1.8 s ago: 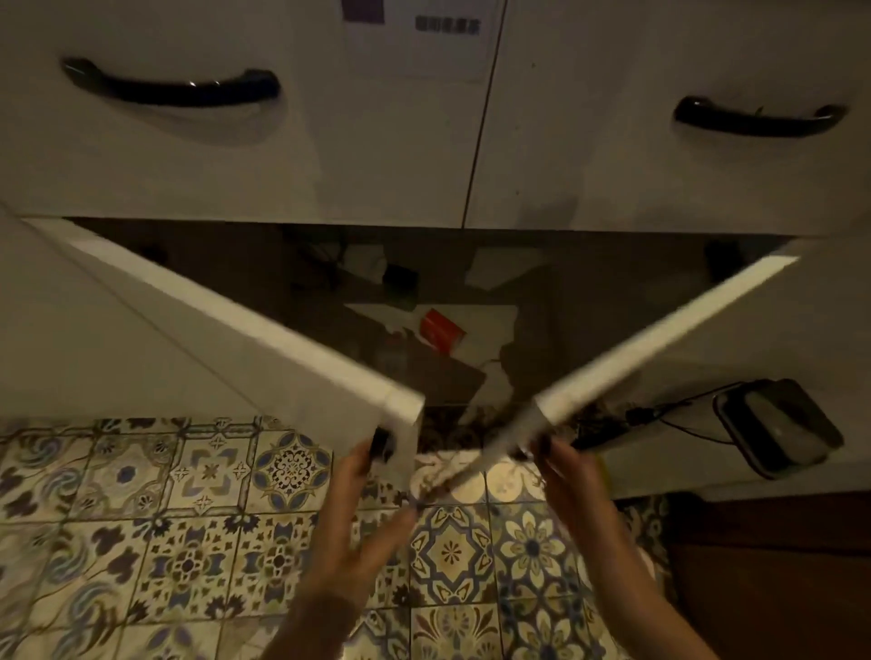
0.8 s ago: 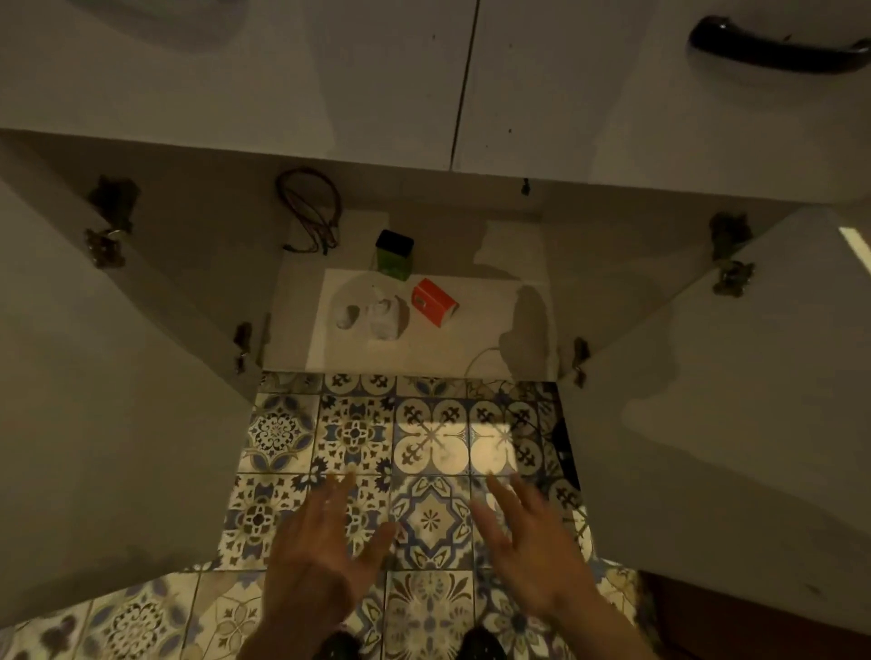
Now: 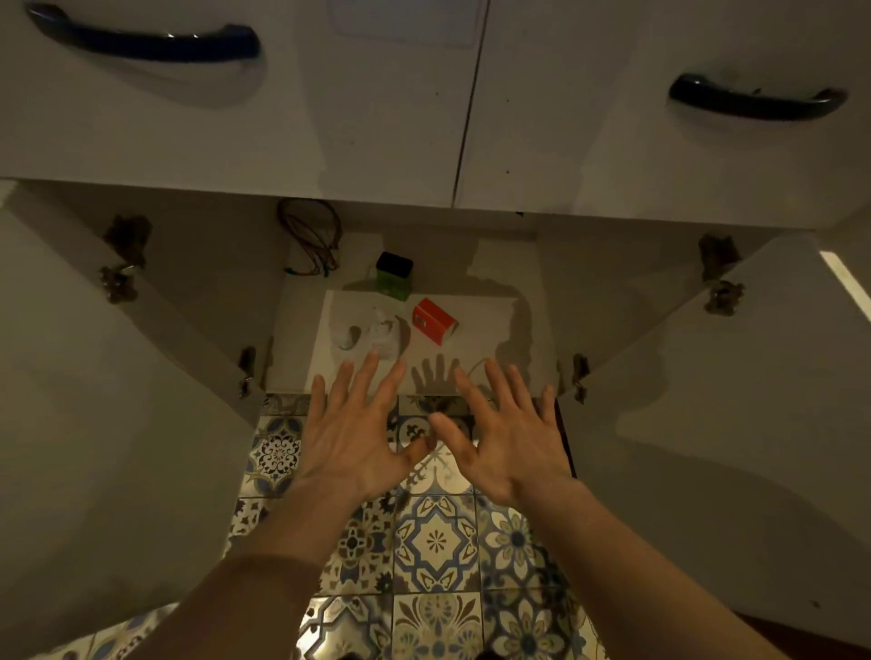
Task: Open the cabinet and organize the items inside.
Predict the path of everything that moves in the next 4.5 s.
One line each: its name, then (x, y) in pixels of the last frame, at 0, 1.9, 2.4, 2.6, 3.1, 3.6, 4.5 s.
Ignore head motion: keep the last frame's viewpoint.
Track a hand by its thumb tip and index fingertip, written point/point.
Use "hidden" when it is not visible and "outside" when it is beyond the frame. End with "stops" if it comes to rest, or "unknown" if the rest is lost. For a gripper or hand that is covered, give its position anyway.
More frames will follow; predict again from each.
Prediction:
white pump bottle: (384, 337) (318, 325) (314, 314) (306, 311) (267, 293) (280, 307) (280, 307)
small white bottle: (346, 336) (295, 291) (288, 286) stops
green tin with black lid: (395, 275) (395, 275) (395, 275) (395, 275) (395, 275) (402, 276) (301, 354)
red box: (434, 321) (434, 321) (434, 321) (434, 321) (434, 321) (427, 320) (327, 330)
left hand: (439, 430)/(399, 351) (296, 293)/(297, 274) (289, 272)/(291, 249) (297, 257)/(296, 239) (327, 289)/(324, 268) (398, 289)/(402, 251) (292, 371)/(299, 335)
right hand: (440, 413)/(461, 363) (320, 341)/(323, 312) (309, 326)/(319, 301) (300, 321)/(307, 301) (302, 317)/(306, 302) (416, 329)/(432, 298) (332, 341)/(328, 315)

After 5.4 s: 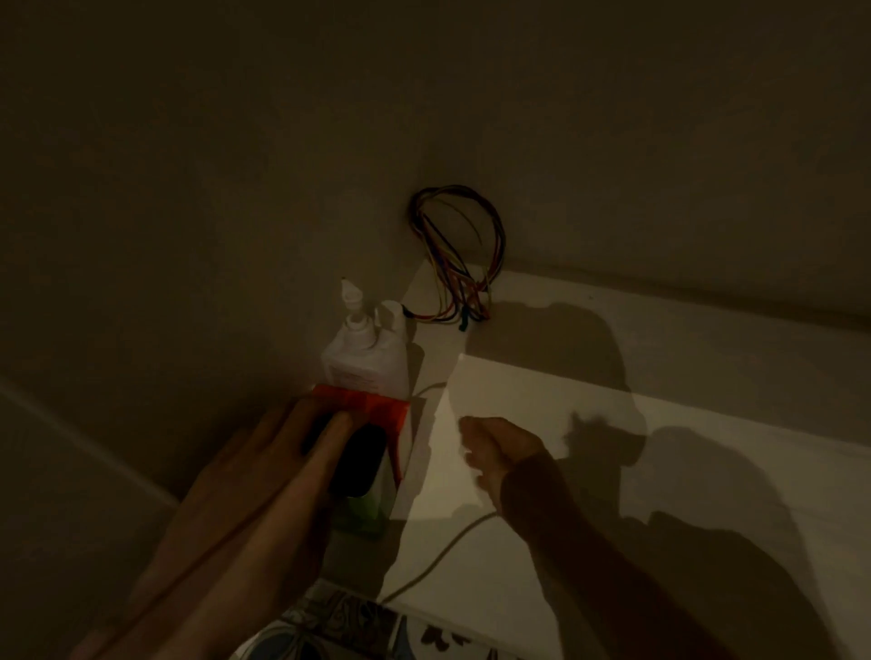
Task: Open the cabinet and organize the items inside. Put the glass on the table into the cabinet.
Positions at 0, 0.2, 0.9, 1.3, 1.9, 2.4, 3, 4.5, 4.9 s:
green tin with black lid: (359, 476) (301, 464) (301, 464) (301, 464) (301, 464) (301, 464) hidden hidden hidden
left hand: (323, 550)/(363, 429) (506, 530)/(504, 406) (697, 537)/(646, 430) (734, 585)/(649, 447) unknown
right hand: (462, 428)/(454, 434) (542, 457)/(556, 424) (722, 517)/(742, 456) (718, 543)/(730, 487) unknown

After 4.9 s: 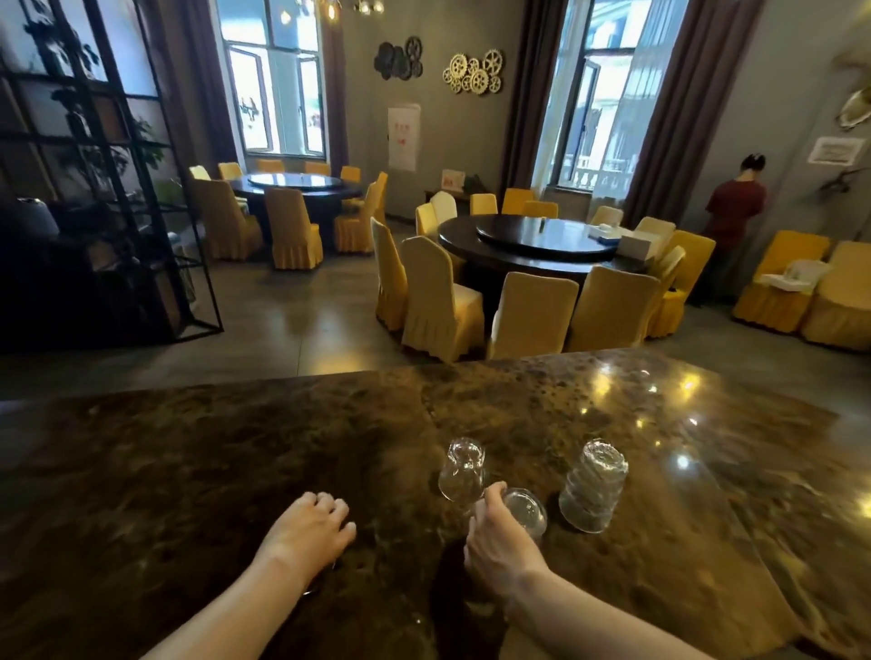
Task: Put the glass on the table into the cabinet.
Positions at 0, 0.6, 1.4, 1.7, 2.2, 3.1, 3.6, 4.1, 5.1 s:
short clear glass: (316, 572) (373, 492) (399, 524) (402, 532) (402, 532) (402, 532) (402, 532) (419, 540) (404, 556)
short clear glass: (463, 469) (463, 469) (463, 469) (463, 469) (485, 461) (498, 435) (490, 442) (445, 440) (381, 475)
tall textured glass: (517, 521) (515, 503) (516, 533) stops
tall textured glass: (593, 486) (593, 486) (593, 486) (593, 486) (584, 480) (593, 477) (575, 500) stops
left hand: (316, 541)/(355, 509) (411, 507)/(366, 457) (458, 545)/(401, 478) (493, 446)/(496, 392) (487, 475)/(489, 431) (516, 458)/(488, 406) (445, 534)/(449, 453) (429, 551)/(441, 481) (514, 531)/(499, 445)
right hand: (518, 556)/(495, 526) (491, 542)/(515, 463) (514, 585)/(520, 477) (569, 478)/(533, 447) (578, 474)/(563, 442) (570, 510)/(590, 442) (485, 454)/(465, 399) (448, 457)/(424, 412) (528, 463)/(511, 409)

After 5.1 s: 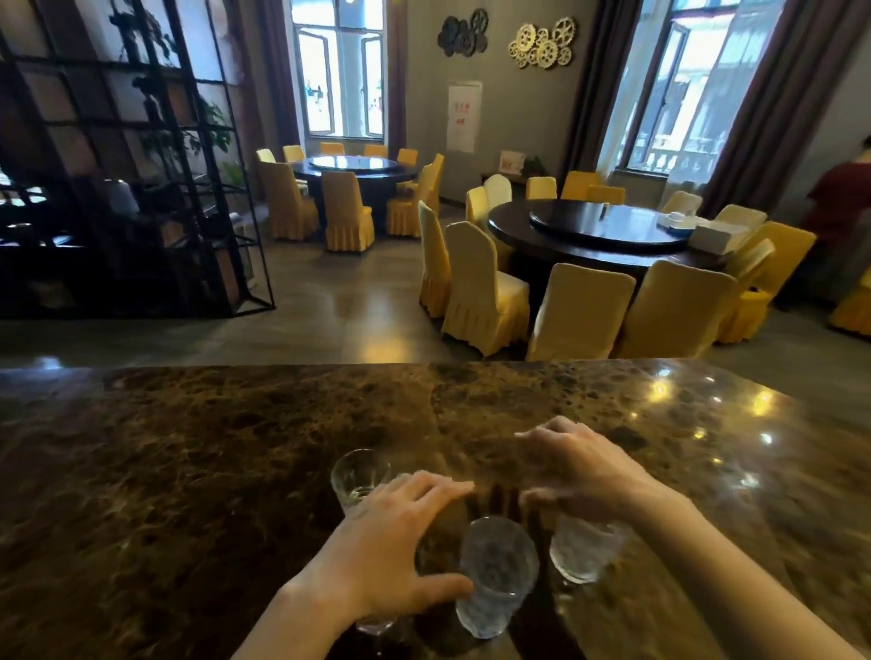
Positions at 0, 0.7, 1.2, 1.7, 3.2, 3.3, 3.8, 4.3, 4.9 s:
short clear glass: (377, 612) (377, 612) (377, 612) (377, 612) (377, 612) (358, 578) (348, 641) outside outside
short clear glass: (361, 479) (361, 479) (361, 479) (361, 479) (364, 495) (365, 495) (334, 530) outside outside
tall textured glass: (585, 542) (503, 467) (447, 459) (455, 460) stops
left hand: (478, 586)/(479, 476) (523, 611)/(532, 511) (509, 591)/(520, 498) (507, 595)/(519, 501) (357, 511)/(405, 458) (359, 504)/(404, 456) (329, 548)/(367, 487) outside outside
right hand: (520, 495)/(511, 428) (497, 484)/(478, 417) (440, 474)/(421, 412) (452, 472)/(431, 413) (346, 593)/(325, 541) (343, 588)/(325, 539) (338, 658)/(319, 590) outside outside

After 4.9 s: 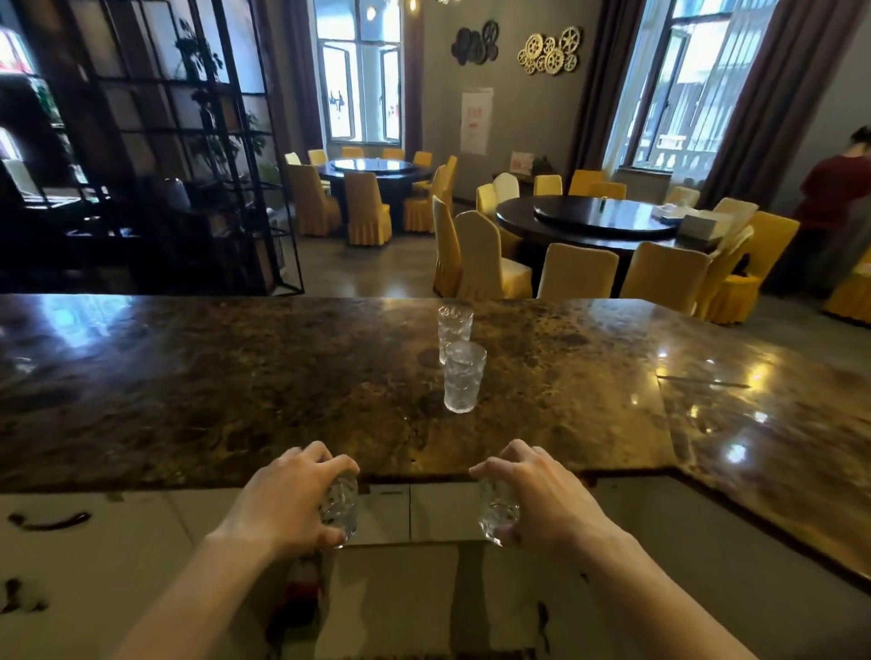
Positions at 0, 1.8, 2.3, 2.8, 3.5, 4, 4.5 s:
short clear glass: (499, 509) hidden hidden (377, 607) stops
short clear glass: (339, 508) (378, 568) stops
left hand: (355, 532)/(366, 463) (384, 583)/(381, 552) (391, 580)/(387, 551) (391, 570)/(378, 543) (396, 623)/(382, 583) (438, 628)/(413, 549) (430, 425)/(395, 332)

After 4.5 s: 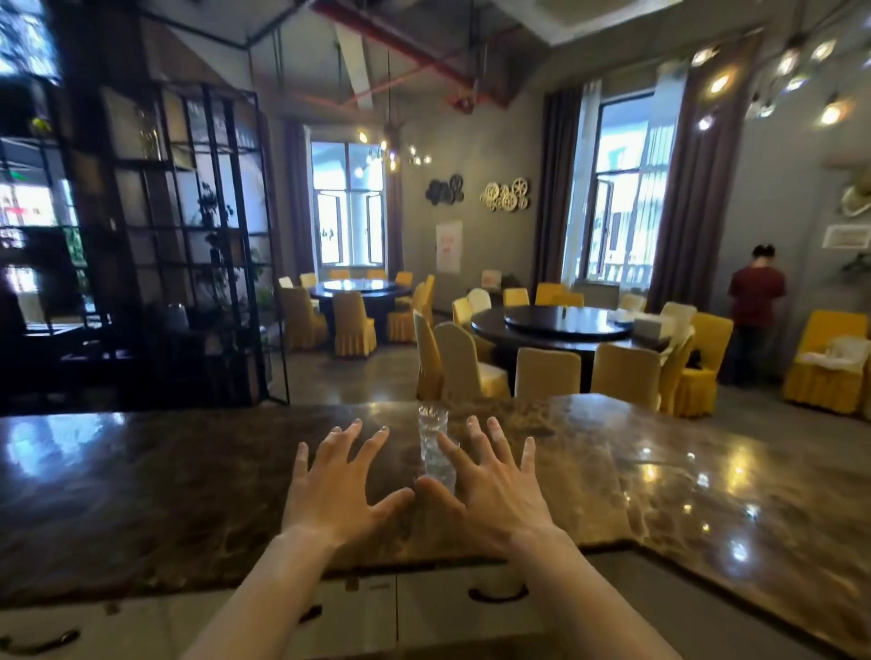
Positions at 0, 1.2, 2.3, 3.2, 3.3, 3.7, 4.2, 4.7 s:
tall textured glass: (438, 463) (438, 463) (477, 477) (494, 607) (497, 629) outside outside outside
tall textured glass: (433, 425) (433, 425) (394, 450) (322, 607) (318, 636) outside outside outside
left hand: (408, 488)/(382, 422) (405, 449)/(395, 410) (398, 460)/(408, 426) (337, 616)/(351, 544) (335, 646)/(350, 568) outside/(372, 622) outside outside
right hand: (425, 479)/(440, 427) (420, 464)/(434, 425) (472, 466)/(457, 432) (475, 609)/(462, 538) (475, 634)/(462, 560) outside/(483, 600) outside outside

